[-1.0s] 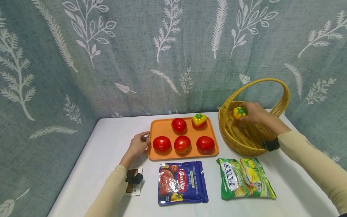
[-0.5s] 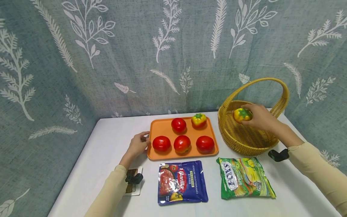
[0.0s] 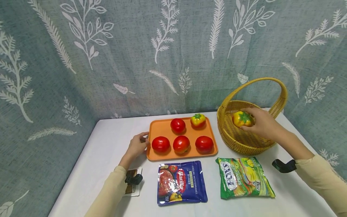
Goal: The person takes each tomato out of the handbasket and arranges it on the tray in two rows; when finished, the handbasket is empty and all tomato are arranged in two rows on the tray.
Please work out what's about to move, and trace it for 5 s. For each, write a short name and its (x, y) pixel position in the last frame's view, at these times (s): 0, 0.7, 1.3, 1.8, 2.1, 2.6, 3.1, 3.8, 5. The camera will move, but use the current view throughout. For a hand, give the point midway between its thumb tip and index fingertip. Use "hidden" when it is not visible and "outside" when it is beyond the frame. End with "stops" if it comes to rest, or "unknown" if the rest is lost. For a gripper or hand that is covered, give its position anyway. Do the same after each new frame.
yellow tomato with green stem: (242, 119) (242, 123) (232, 126) (215, 127) (203, 124) (188, 120) (173, 121) (163, 120) (158, 121)
right hand: (236, 119) (236, 123) (227, 128) (209, 127) (197, 124) (182, 121) (167, 121) (158, 120) (153, 122)

